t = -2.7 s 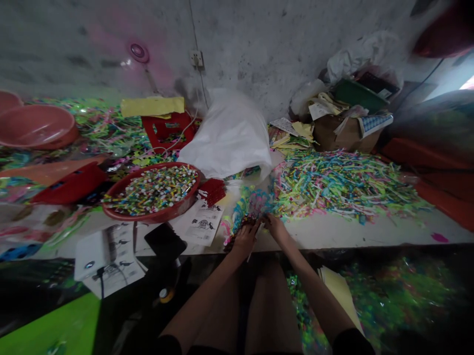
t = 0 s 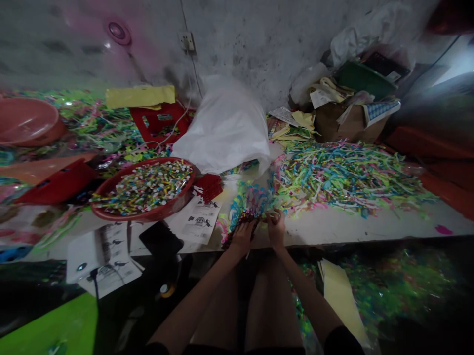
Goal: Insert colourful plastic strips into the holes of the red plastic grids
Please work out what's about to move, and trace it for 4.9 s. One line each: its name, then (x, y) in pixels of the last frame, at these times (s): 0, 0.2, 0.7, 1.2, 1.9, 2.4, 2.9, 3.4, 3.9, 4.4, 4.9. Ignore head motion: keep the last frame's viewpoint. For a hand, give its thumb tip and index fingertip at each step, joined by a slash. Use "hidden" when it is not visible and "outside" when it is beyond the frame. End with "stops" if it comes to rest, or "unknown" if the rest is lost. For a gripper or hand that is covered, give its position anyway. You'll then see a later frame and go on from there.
green plastic strip: (271, 216) (269, 218) (264, 222) (263, 217) (261, 217) (261, 215) (261, 215) (261, 211) hidden hidden hidden
left hand: (252, 234)/(255, 220) (253, 235)/(258, 220) (253, 237)/(261, 221) (252, 235)/(260, 218) (250, 236)/(258, 219) (251, 235)/(259, 219) (252, 237)/(259, 220) (251, 235)/(258, 218) (251, 237)/(257, 220) (253, 244)/(253, 229) (251, 246)/(254, 232)
right hand: (268, 214)/(272, 209) (266, 216)/(270, 211) (268, 219)/(267, 217) (265, 216)/(265, 215) (260, 215)/(260, 220) (259, 213)/(260, 219) (259, 215)/(260, 219) (257, 213)/(261, 220) (265, 219)/(266, 215) (285, 229)/(281, 221) (270, 214)/(269, 210)

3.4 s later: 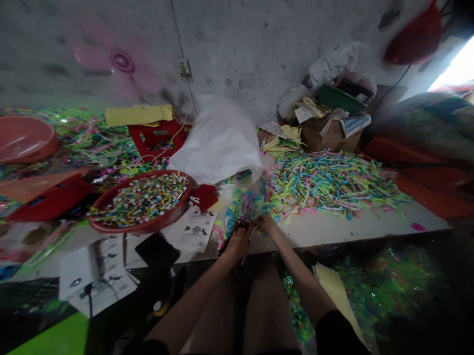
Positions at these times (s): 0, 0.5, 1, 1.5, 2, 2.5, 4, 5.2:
blue plastic strip: hidden hidden hidden (262, 216) (253, 213) (247, 213) hidden hidden
left hand: (247, 242)/(252, 224) (247, 243)/(251, 226) (248, 250)/(248, 236) (247, 252)/(249, 238) (248, 254)/(249, 240) (244, 243)/(246, 228) (242, 240)/(244, 230) (242, 252)/(244, 239)
right hand: (251, 220)/(255, 226) (259, 225)/(260, 221) (278, 233)/(274, 226) (262, 218)/(262, 215) (253, 218)/(251, 214) (245, 219)/(243, 214) (244, 208)/(238, 204) (314, 227)/(312, 225)

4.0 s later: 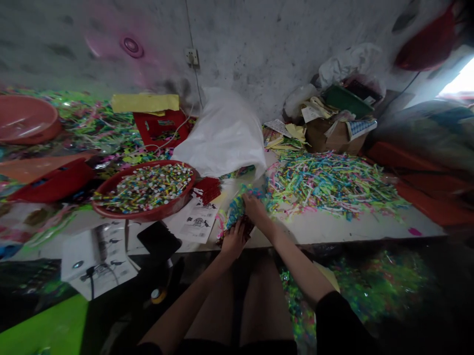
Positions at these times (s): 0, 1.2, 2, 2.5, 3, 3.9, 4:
yellow-green plastic strip: hidden hidden (277, 221) (248, 225) (236, 222) (239, 219) (235, 221)
left hand: (243, 234)/(245, 224) (242, 245)/(244, 233) (239, 245)/(240, 238) (236, 242)/(233, 228) (233, 244)/(235, 226) (229, 239)/(233, 225) (229, 241)/(234, 225)
right hand: (247, 202)/(241, 198) (315, 225)/(312, 224) (282, 233)/(275, 226) (259, 224)/(251, 218) (250, 218)/(241, 219) (248, 221)/(236, 215) (247, 225)/(234, 218)

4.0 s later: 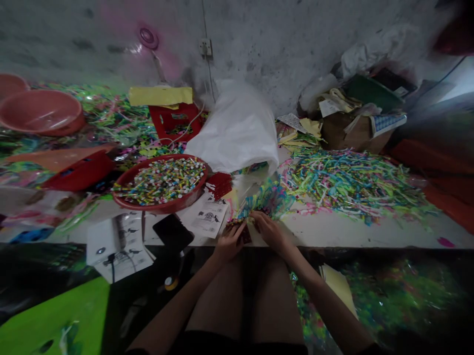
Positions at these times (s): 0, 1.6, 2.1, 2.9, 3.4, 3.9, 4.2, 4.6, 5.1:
bunch of colourful plastic strips: hidden (287, 167) (278, 179) (304, 220) (300, 218) (306, 217) (301, 217) stops
light green plastic strip: hidden hidden hidden hidden hidden (311, 229) (290, 225) (254, 227) (245, 222)
right hand: (259, 223)/(247, 215) (271, 174)/(276, 166) (270, 179)/(271, 174) (309, 220)/(309, 221) (310, 236)/(304, 223) (309, 231)/(308, 228) (279, 229)/(284, 234) (252, 224)/(255, 225) (246, 221)/(251, 229)

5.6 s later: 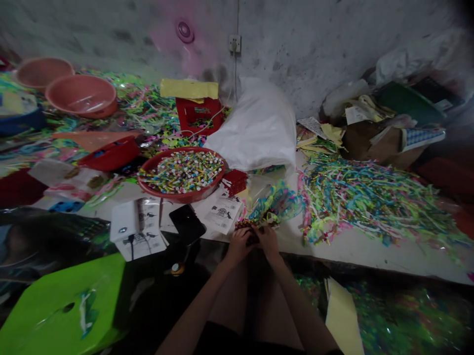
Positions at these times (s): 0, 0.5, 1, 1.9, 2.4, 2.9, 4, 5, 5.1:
left hand: (254, 244)/(254, 236) (253, 245)/(255, 237) (253, 244)/(254, 238) (253, 243)/(252, 223) (254, 242)/(252, 218) stops
right hand: (253, 225)/(257, 226) (255, 225)/(258, 226) (253, 224)/(256, 225) (263, 203)/(269, 196) (277, 207)/(275, 207) (281, 210)/(280, 212) (286, 214)/(285, 217) (269, 223)/(268, 219) (269, 224)/(267, 220)

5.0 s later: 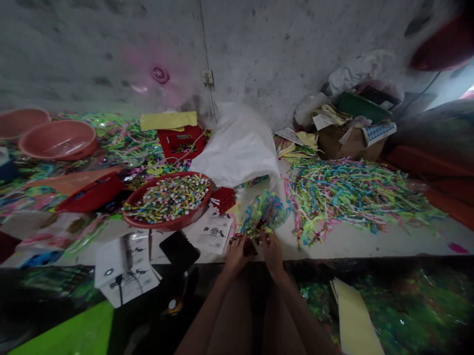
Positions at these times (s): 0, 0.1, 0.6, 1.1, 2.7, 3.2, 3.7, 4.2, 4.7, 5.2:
lime plastic strip: hidden hidden hidden hidden (296, 251) (296, 251) (299, 249) (277, 248) (267, 242) (258, 235)
left hand: (251, 255)/(245, 231) (251, 255)/(245, 231) (250, 255)/(246, 236) (251, 255)/(245, 238) (253, 258)/(246, 239) (253, 256)/(246, 238) (253, 256)/(248, 241) (259, 259)/(253, 245) (257, 252)/(253, 250) (254, 249)/(252, 250)
right hand: (261, 234)/(260, 230) (261, 234)/(259, 231) (261, 227)/(261, 223) (317, 233)/(317, 231) (253, 240)/(254, 242) (253, 242)/(256, 239) (300, 260)/(299, 252) (284, 240)/(284, 242) (273, 238)/(273, 238) (261, 237)/(262, 237)

